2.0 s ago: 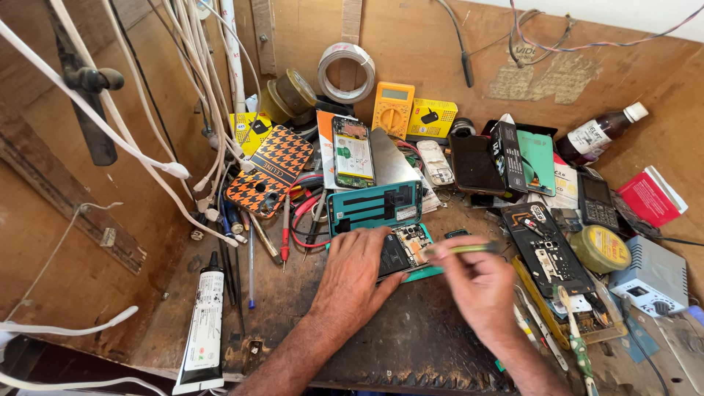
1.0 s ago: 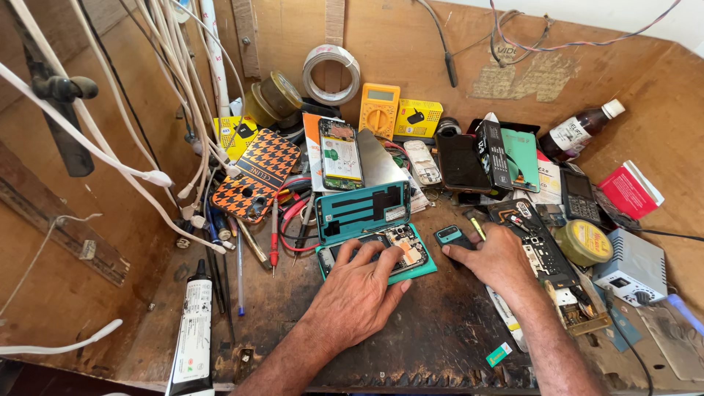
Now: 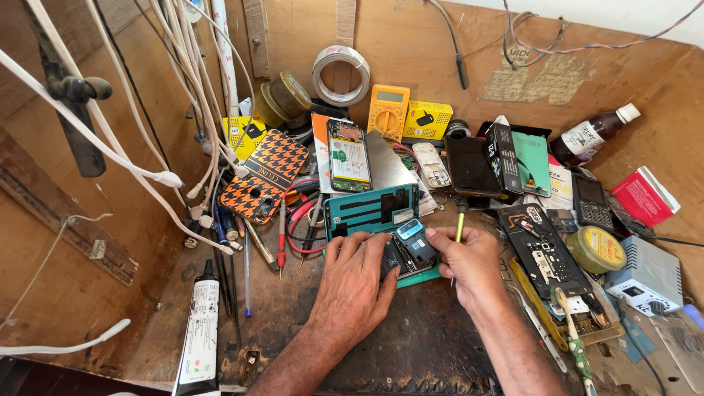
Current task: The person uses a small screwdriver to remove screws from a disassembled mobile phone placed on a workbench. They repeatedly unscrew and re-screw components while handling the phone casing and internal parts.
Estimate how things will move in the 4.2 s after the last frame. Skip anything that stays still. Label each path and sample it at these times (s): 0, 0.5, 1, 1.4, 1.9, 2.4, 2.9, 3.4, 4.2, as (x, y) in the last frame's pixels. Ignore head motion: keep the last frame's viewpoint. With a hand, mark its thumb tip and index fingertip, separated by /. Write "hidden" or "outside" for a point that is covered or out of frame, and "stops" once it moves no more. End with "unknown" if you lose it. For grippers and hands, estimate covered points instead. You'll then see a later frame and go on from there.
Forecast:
small gold screwdriver with black cap: (459, 234) (454, 236) (456, 235) (429, 238) (434, 236) (437, 239) (435, 237) (433, 237) (459, 228)
left hand: (394, 273)/(386, 236) (394, 272)/(385, 235) (394, 273)/(387, 237) (399, 282)/(382, 236) (399, 281)/(382, 236) (401, 280)/(384, 236) (400, 279)/(384, 236) (411, 285)/(408, 244) (410, 284)/(402, 247)
right hand: (431, 234)/(434, 236) (424, 239)/(431, 245) (424, 241)/(433, 242) (406, 243)/(413, 230) (411, 244)/(422, 236) (415, 244)/(425, 235) (412, 244)/(428, 240) (417, 245)/(424, 235) (440, 234)/(442, 225)

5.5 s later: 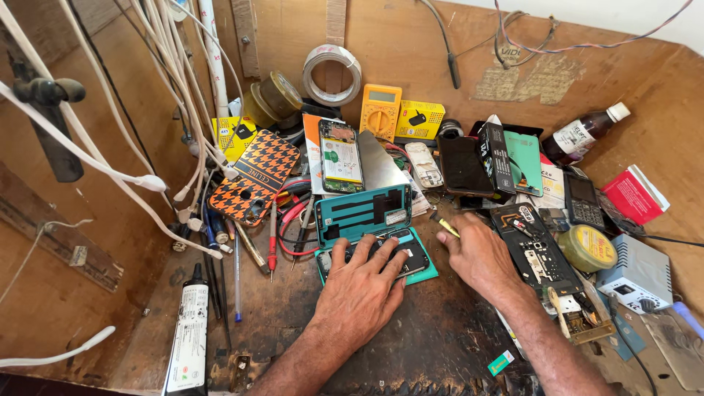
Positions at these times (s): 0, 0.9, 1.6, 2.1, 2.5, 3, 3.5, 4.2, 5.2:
small gold screwdriver with black cap: (449, 228) (435, 218) (425, 212) (422, 209) (420, 212) (418, 212) (422, 210) (443, 193) (436, 198)
right hand: (442, 234)/(452, 223) (423, 220)/(429, 223) (412, 216)/(412, 219) (409, 216)/(409, 219) (409, 221)/(408, 223) (402, 219)/(403, 224) (408, 219)/(405, 222) (439, 191)/(443, 181) (429, 196)/(456, 166)

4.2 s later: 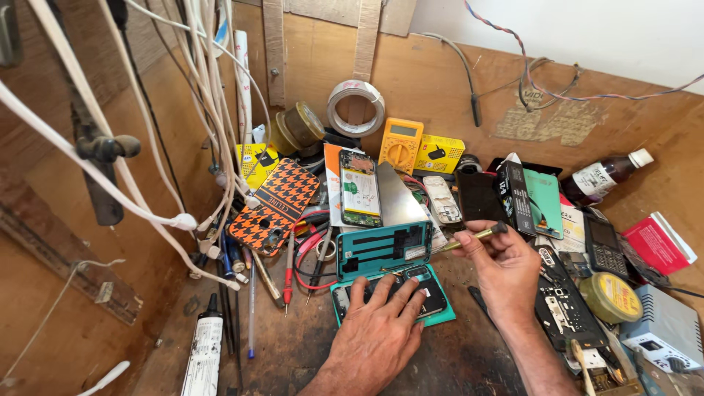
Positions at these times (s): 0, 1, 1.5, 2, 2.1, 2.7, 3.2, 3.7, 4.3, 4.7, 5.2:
small gold screwdriver with black cap: (466, 239) (460, 244) (459, 245) (462, 245) (463, 243) (490, 251) (495, 254) (498, 256) (489, 258) (492, 267) (494, 261)
left hand: (419, 328)/(417, 293) (420, 326)/(417, 293) (420, 327)/(418, 294) (422, 328)/(418, 293) (424, 327)/(420, 290) (432, 260)/(443, 269) (436, 260)/(442, 267) (432, 256)/(447, 273) stops
right hand: (463, 237)/(467, 226) (453, 241)/(482, 213) (451, 243)/(478, 213) (455, 242)/(484, 214) (458, 242)/(488, 211) (485, 246)/(522, 217) (488, 250)/(528, 221) (488, 252)/(535, 220) (481, 255)/(525, 225) (478, 259)/(515, 250) (487, 254)/(520, 242)

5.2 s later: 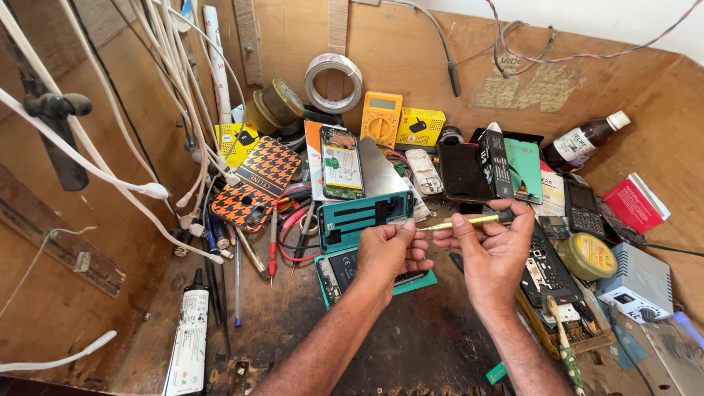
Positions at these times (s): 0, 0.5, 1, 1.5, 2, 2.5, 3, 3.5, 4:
small gold screwdriver with black cap: (468, 221) (469, 219) (443, 210) (433, 212) (424, 208) stops
left hand: (412, 221)/(423, 237) (397, 216)/(414, 234) (412, 284)/(404, 255) (410, 284)/(403, 251) (411, 283)/(402, 251) (406, 284)/(400, 254) stops
right hand: (460, 215)/(491, 202) (467, 211)/(497, 192) (436, 210)/(461, 176) (426, 211)/(451, 178) (416, 212)/(428, 179) (407, 207)/(416, 189) (401, 208)/(414, 188) (413, 208)/(425, 195) (410, 218)/(422, 204)

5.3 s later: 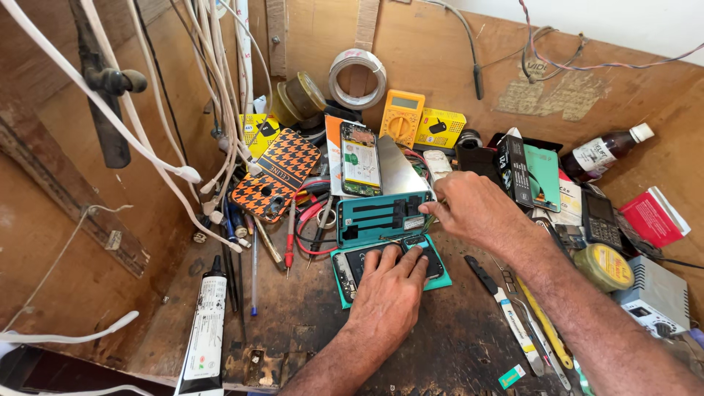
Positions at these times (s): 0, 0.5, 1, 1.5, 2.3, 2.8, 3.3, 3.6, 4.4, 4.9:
small gold screwdriver with black cap: (436, 211) (442, 207) (438, 210) (436, 212) (486, 202) (505, 242) (489, 279) (486, 279) (459, 259) (486, 263)
left hand: (411, 287)/(420, 256) (410, 288)/(420, 256) (410, 287)/(421, 256) (417, 284)/(422, 256) (421, 287)/(422, 237) (426, 294)/(419, 242) (423, 292)/(418, 244) (421, 292)/(415, 243) (427, 256)/(424, 237) (445, 252)/(439, 240)
right hand: (427, 214)/(449, 208) (434, 215)/(441, 209) (438, 213)/(442, 204) (431, 211)/(442, 203) (466, 212)/(474, 211) (502, 234)/(497, 240) (467, 288)/(472, 282) (465, 285)/(473, 281) (442, 259)/(450, 254) (461, 264)/(462, 262)

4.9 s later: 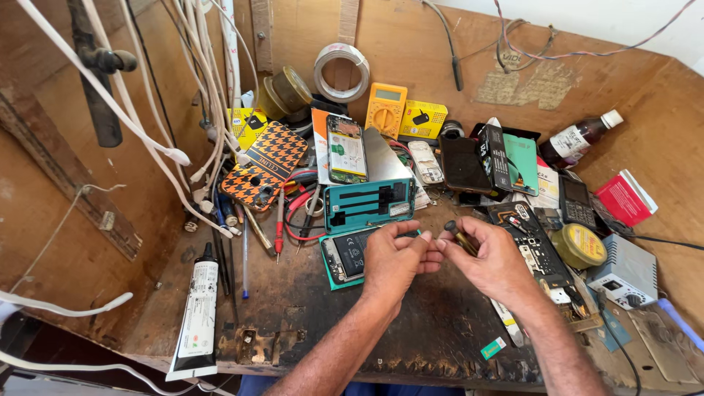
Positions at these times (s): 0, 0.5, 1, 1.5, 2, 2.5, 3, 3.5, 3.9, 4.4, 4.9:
small gold screwdriver with black cap: (465, 242) (475, 250) (464, 249) (462, 246) (459, 247) (471, 249) (459, 251) (436, 250) (426, 256) (425, 257) (431, 257)
left hand: (426, 232)/(421, 223) (400, 230)/(400, 214) (393, 231)/(393, 217) (387, 240)/(390, 219) (384, 251)/(397, 209) (380, 255)/(393, 215) (382, 249)/(393, 226) (382, 251)/(397, 239) (381, 252)/(395, 232) (380, 251)/(391, 226) (381, 252)/(391, 226)
right hand: (442, 244)/(444, 243) (456, 253)/(455, 244) (440, 257)/(457, 259) (440, 257)/(457, 256) (443, 247)/(457, 240) (452, 255)/(454, 251) (444, 259)/(454, 258) (420, 249)/(426, 254) (407, 256)/(418, 261) (403, 256)/(415, 257) (412, 252)/(418, 252)

